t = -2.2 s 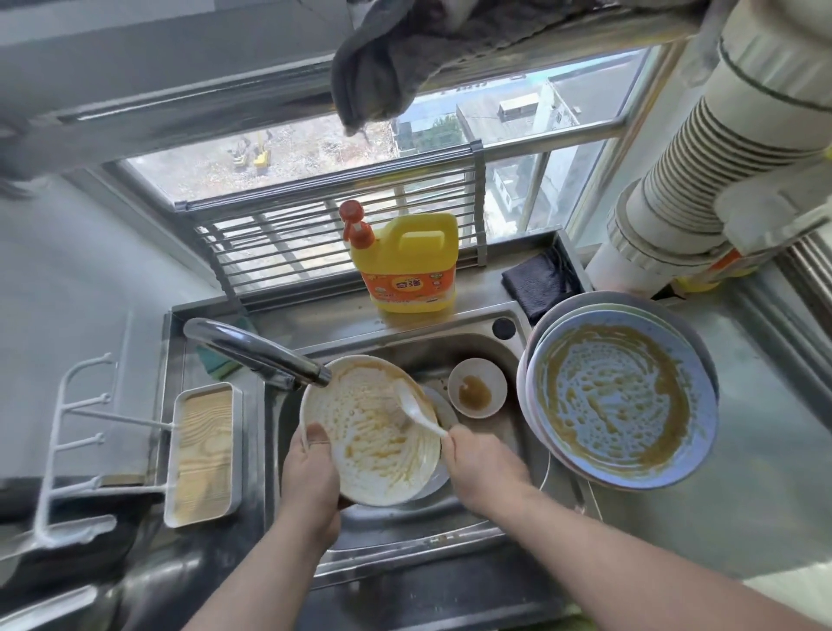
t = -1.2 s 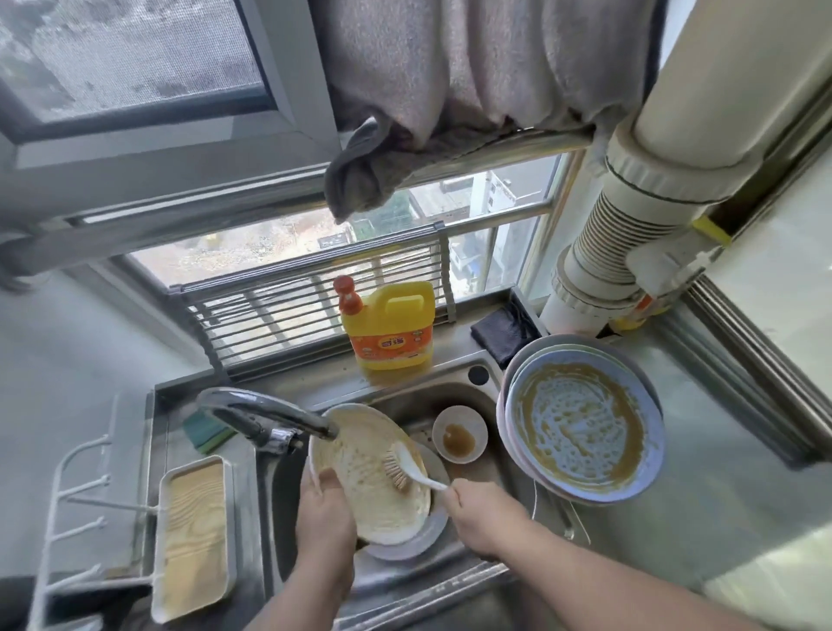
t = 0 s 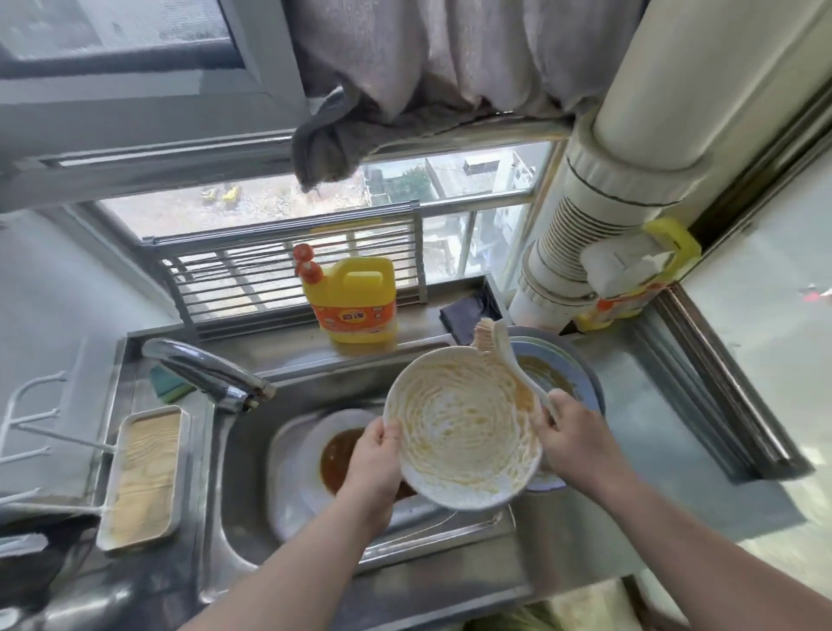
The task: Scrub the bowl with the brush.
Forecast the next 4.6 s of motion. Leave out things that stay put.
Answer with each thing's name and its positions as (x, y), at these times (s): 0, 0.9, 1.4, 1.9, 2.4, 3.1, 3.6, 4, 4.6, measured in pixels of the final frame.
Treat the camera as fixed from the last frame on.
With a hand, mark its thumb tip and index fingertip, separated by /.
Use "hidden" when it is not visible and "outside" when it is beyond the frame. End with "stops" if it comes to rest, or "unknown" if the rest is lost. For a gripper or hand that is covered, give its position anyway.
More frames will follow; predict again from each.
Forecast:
white shallow bowl: (464, 428) (533, 411) stops
white shallow bowl: (348, 462) (348, 462) (337, 445) (309, 454) (292, 474) (302, 476) (277, 452) (284, 445) (287, 462)
white dish brush: (512, 363) (355, 454) (364, 424) (383, 427) (325, 475) (342, 438) (347, 479) (313, 479) (368, 433)
left hand: (393, 418)/(412, 422) (312, 475)/(300, 463) (309, 473)/(306, 466) (292, 493)/(291, 469) (279, 493)/(273, 453) (263, 479)/(271, 469) (241, 455)/(248, 451) (252, 446)/(265, 441) (259, 441)/(275, 439)
right hand: (534, 410)/(552, 428) (403, 475)/(394, 473) (392, 457)/(382, 452) (398, 458)/(409, 463) (362, 497)/(369, 510) (376, 460)/(376, 473) (376, 489)/(385, 511) (348, 504)/(361, 526) (399, 442)/(408, 472)

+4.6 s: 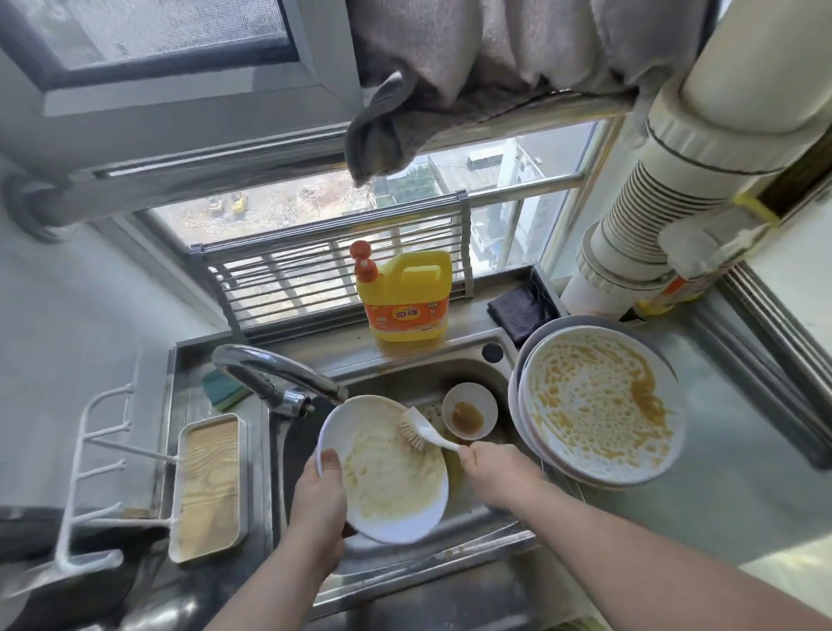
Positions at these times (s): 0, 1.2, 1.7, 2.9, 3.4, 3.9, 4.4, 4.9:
white shallow bowl: (382, 468) (360, 445) (349, 461) (349, 457) (366, 448) (391, 445) (411, 432) (395, 463)
white dish brush: (430, 435) (428, 493) (417, 515) (410, 488) (357, 467) (371, 449) (392, 447) (382, 464)
left hand: (321, 447)/(335, 444) (302, 443)/(309, 438) (297, 459)/(311, 456) (295, 448)/(308, 445) (314, 434)/(327, 431) (335, 427)/(352, 424) (351, 409)/(369, 408) (341, 431)/(363, 437)
right hand: (464, 443)/(475, 474) (470, 496)/(491, 528) (459, 524)/(466, 543) (438, 501)/(459, 535) (389, 487)/(402, 530) (404, 476)/(413, 512) (418, 470)/(427, 509) (411, 489)/(421, 526)

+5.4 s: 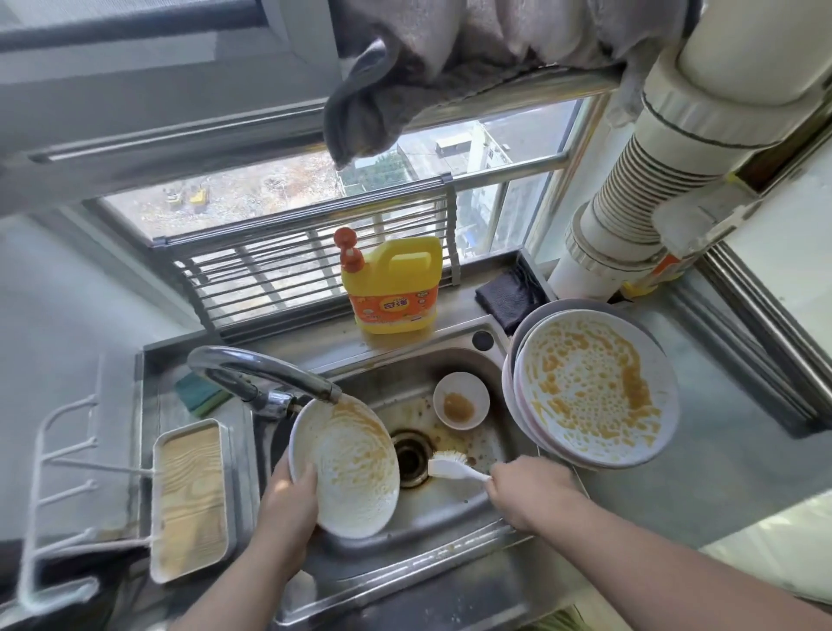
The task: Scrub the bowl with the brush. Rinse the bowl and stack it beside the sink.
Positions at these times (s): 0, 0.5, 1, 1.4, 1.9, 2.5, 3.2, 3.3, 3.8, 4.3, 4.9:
white shallow bowl: (598, 386) (598, 386) (598, 386) (604, 385) (469, 449) (377, 476) stops
white shallow bowl: (343, 466) (340, 477) (388, 458) (388, 458) (388, 458) hidden hidden hidden hidden hidden hidden
stack of blue, pink and grey plates: (589, 381) (589, 381) (589, 381) (594, 377) (463, 431) (374, 466) stops
dark folded cloth: (511, 298) (511, 298) (511, 298) (511, 298) (511, 298) (511, 298) (502, 296) (520, 318) (618, 455) (501, 296) (494, 297)
chrome faucet handle: (273, 403) (273, 403) (273, 403) (273, 403) (273, 403) (273, 403) (273, 403) (273, 403) (273, 403) (273, 403) (298, 385)
left hand: (312, 461)/(308, 440) (325, 518)/(303, 480) (480, 377)/(476, 365) (519, 352)/(543, 361) (378, 430)/(424, 424) (308, 460)/(308, 463) (387, 430)/(391, 417) (405, 433)/(410, 421) (457, 417)/(462, 405) (390, 453)/(388, 441) (274, 408)/(309, 410)
right hand: (499, 480)/(500, 482) (500, 524)/(485, 516) (699, 390)/(680, 384) (651, 337)/(633, 341) (512, 383)/(507, 369) (418, 425)/(430, 416) (487, 324)/(496, 297) (502, 358)/(509, 323) (584, 511)/(591, 464) (465, 311)/(483, 300) (289, 370)/(290, 374)

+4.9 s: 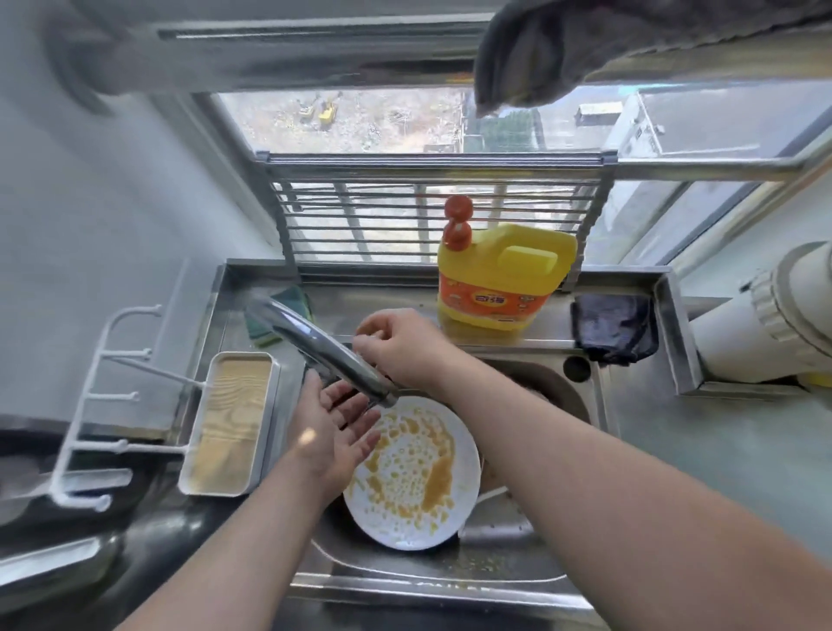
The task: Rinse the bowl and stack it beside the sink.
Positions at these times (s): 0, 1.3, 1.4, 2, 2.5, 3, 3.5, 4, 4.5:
chrome faucet handle: (358, 351) (346, 351) (346, 349) (327, 367) stops
left hand: (326, 370)/(361, 382) (370, 476)/(362, 465) (360, 477)/(355, 465) (375, 458)/(376, 446) (435, 404)/(444, 408) (423, 427)/(438, 404) (404, 398)/(433, 415) (412, 378)/(451, 390) unknown
right hand: (351, 341)/(351, 345) (343, 372)/(351, 373) (342, 372)/(348, 372) (395, 384)/(398, 403) (463, 389)/(456, 423) (469, 465)/(436, 450) (399, 409)/(377, 416) (418, 378)/(402, 393) (411, 397)/(403, 415)

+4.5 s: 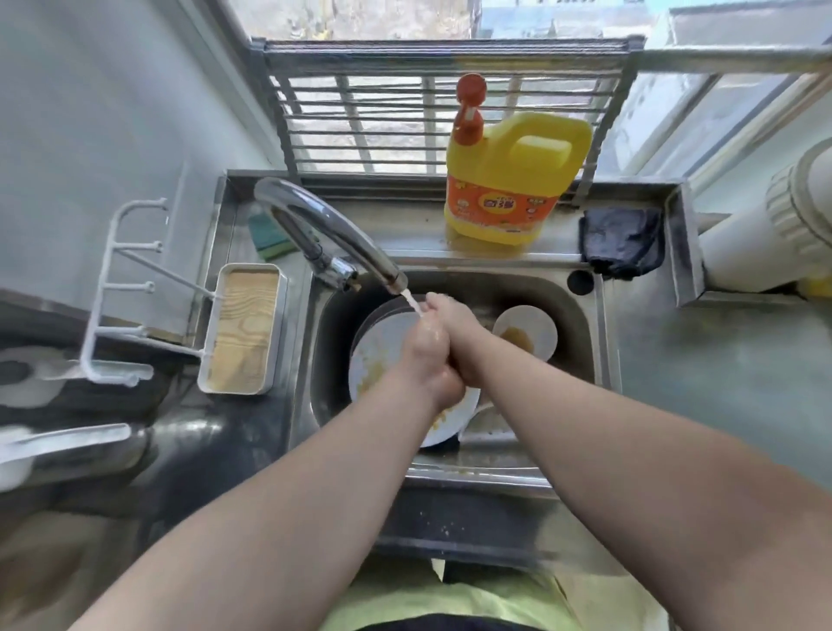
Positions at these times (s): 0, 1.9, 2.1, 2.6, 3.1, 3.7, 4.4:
white shallow bowl: (410, 379) (410, 379) (410, 379) (416, 378) (425, 377) (468, 344) (434, 321)
right hand: (418, 304)/(410, 320) (417, 308)/(399, 327) (461, 317)/(457, 333) (474, 391)/(479, 391) (473, 370)/(473, 367) (527, 384)/(530, 351) (482, 335)/(486, 309)

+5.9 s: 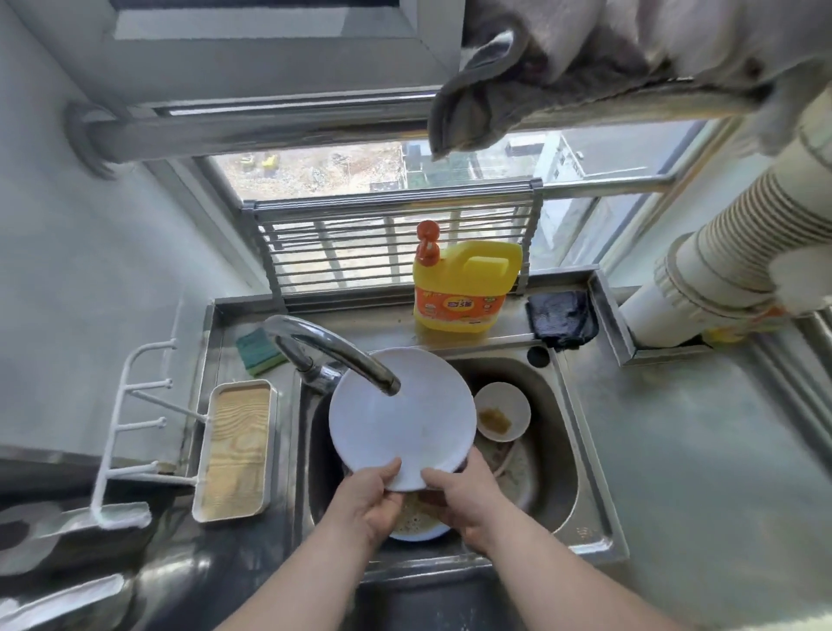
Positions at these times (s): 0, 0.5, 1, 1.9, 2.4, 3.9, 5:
white shallow bowl: (403, 418) (440, 441) (474, 463) (530, 447) (526, 442) (420, 449) (431, 448)
left hand: (402, 469)/(399, 451) (432, 467)/(435, 466) (410, 443)/(422, 448) (424, 390)/(420, 377) (428, 392)/(456, 409) (342, 425)/(367, 425) (385, 437)/(403, 438)
right hand: (423, 479)/(431, 447) (472, 483)/(483, 464) (523, 465)/(516, 424) (577, 450)/(584, 415) (572, 436)/(575, 400) (467, 437)/(455, 431) (484, 432)/(481, 434)

